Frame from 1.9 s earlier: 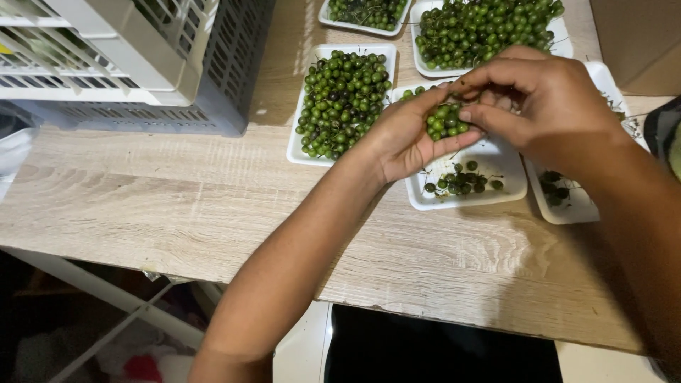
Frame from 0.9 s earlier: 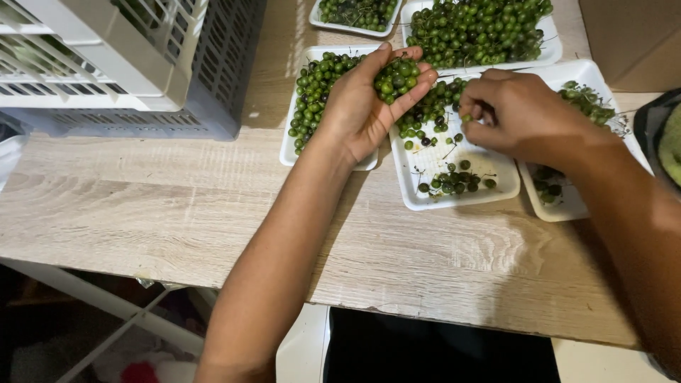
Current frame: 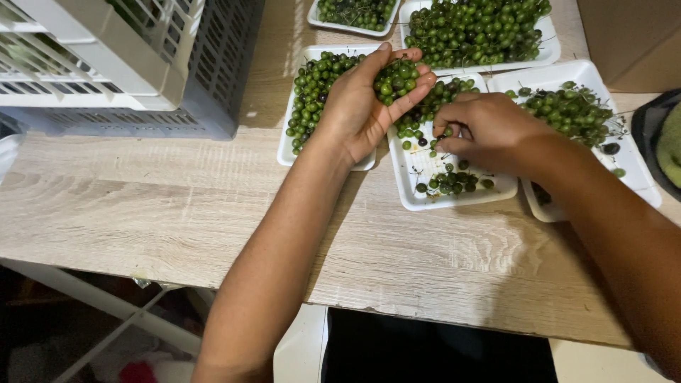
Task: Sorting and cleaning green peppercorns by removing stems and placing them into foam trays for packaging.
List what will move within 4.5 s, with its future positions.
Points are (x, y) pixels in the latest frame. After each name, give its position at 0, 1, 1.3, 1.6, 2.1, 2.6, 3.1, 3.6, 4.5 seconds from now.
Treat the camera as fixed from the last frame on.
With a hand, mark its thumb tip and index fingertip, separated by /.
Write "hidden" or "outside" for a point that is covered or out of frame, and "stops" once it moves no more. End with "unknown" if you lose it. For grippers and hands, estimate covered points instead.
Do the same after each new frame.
right hand: (440, 150)/(443, 150) (444, 134)/(425, 131) (445, 112)/(430, 124) (452, 132)/(429, 126) (445, 154)/(456, 149) (472, 158)/(453, 148) (438, 150)/(433, 140) (435, 150)/(429, 144) (439, 140)/(420, 138)

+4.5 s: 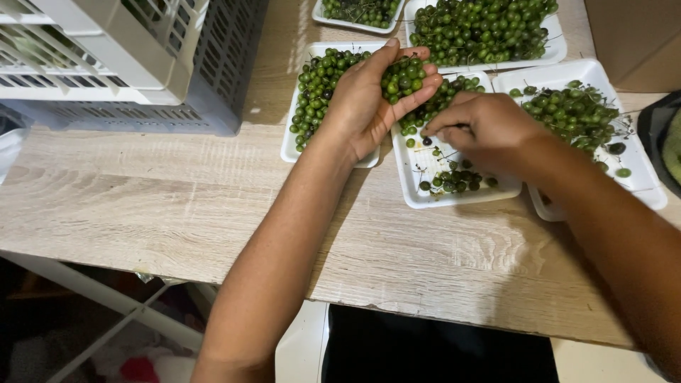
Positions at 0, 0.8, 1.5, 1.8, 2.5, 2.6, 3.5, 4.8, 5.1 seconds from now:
small handful of green peppercorns: hidden (458, 123) (458, 126) hidden hidden hidden hidden (472, 127) (480, 112)
right hand: (443, 138)/(423, 136) (426, 141)/(427, 142) (422, 137)/(413, 130) (419, 153)/(418, 152) (442, 134)/(469, 163) (442, 127)/(432, 133) (416, 137)/(408, 138) (444, 147)/(436, 140) (457, 135)/(459, 137)

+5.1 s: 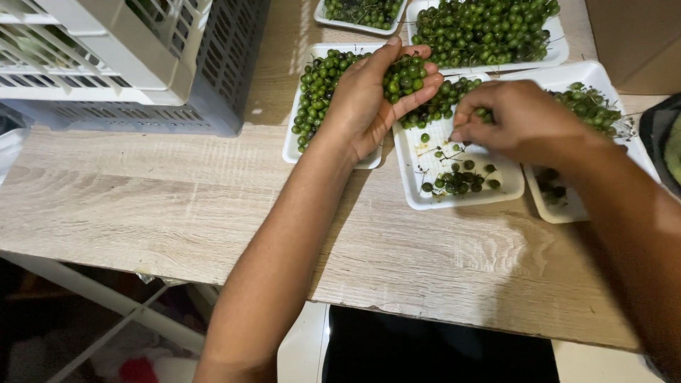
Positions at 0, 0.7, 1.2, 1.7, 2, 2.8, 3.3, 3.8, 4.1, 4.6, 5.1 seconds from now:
small handful of green peppercorns: (482, 114) (486, 119) (489, 122) (484, 126) (484, 125) (449, 137) (489, 105) (500, 102) (475, 116) (530, 65) hidden
right hand: (458, 137)/(461, 139) (467, 126)/(461, 145) (459, 149)/(462, 153) (460, 148)/(458, 152) (462, 145)/(449, 148) (429, 160)/(431, 155) (471, 117)/(459, 108) (466, 118)/(463, 122) (458, 128)/(454, 124) (537, 44)/(526, 57) (499, 96)/(483, 113)

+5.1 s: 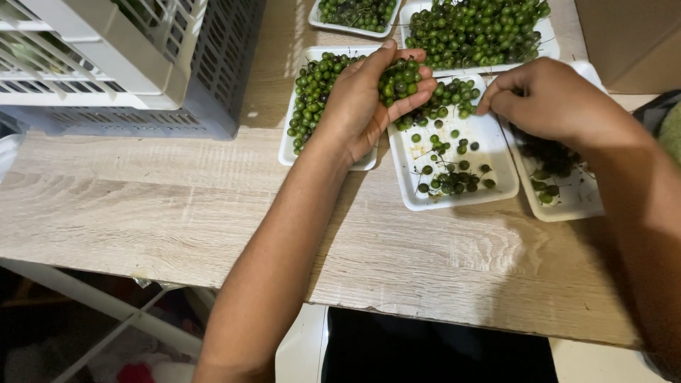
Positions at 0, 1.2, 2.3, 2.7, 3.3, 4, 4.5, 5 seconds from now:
handful of green peppercorns: (399, 81) (401, 80) (401, 80) (396, 68) (456, 99) (490, 79) (518, 64) (406, 5)
left hand: (391, 42)/(421, 56) (393, 41)/(423, 55) (393, 43)/(422, 55) (383, 32)/(415, 40) (464, 65)/(484, 60) (557, 146)/(547, 133) (327, 45)/(333, 18) (277, 37)/(294, 34)
right hand: (493, 96)/(477, 113) (417, 142)/(415, 134) (452, 100)/(456, 111) (567, 12)/(526, 18) (508, 92)/(464, 88) (486, 93)/(464, 90) (550, 33)/(511, 10) outside

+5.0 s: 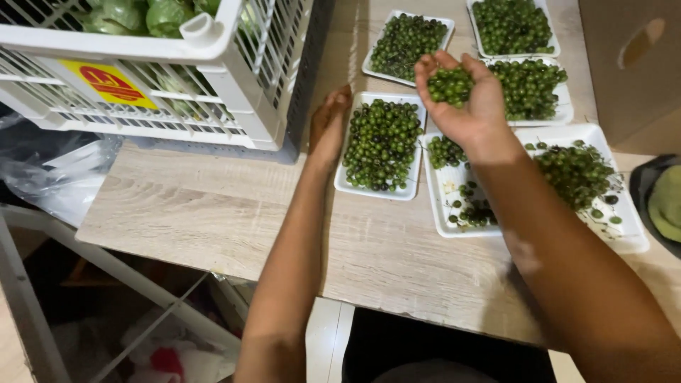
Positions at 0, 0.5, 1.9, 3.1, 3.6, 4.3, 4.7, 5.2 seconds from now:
handful of green peppercorns: (450, 86) (399, 101) hidden hidden hidden hidden hidden hidden
left hand: (343, 94)/(351, 86) (351, 98)/(358, 86) (357, 98)/(365, 75) (350, 97)/(363, 77) (295, 91)/(338, 78) (304, 93)/(346, 83) (351, 108)/(368, 87) (294, 97)/(335, 81)
right hand: (463, 55)/(441, 55) (401, 73)/(387, 80) (393, 76)/(372, 74) (405, 63)/(382, 74) (423, 62)/(412, 64) (428, 130)/(422, 127) (412, 108)/(405, 103) (442, 98)/(432, 91)

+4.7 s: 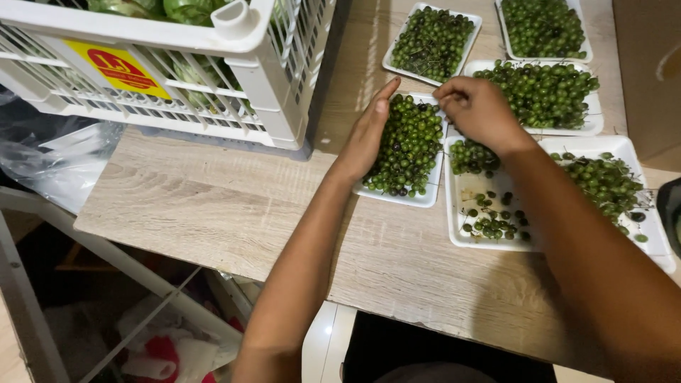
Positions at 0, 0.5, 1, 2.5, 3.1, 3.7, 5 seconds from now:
left hand: (381, 103)/(398, 81) (317, 87)/(359, 73) (378, 103)/(382, 87) (467, 132)/(488, 127) (464, 134)/(484, 129) (450, 123)/(475, 121) (454, 125)/(480, 124)
right hand: (441, 106)/(434, 100) (479, 98)/(468, 89) (545, 138)/(523, 143) (483, 189)/(474, 172) (491, 192)/(490, 182) (472, 184)/(470, 187) (477, 190)/(465, 178)

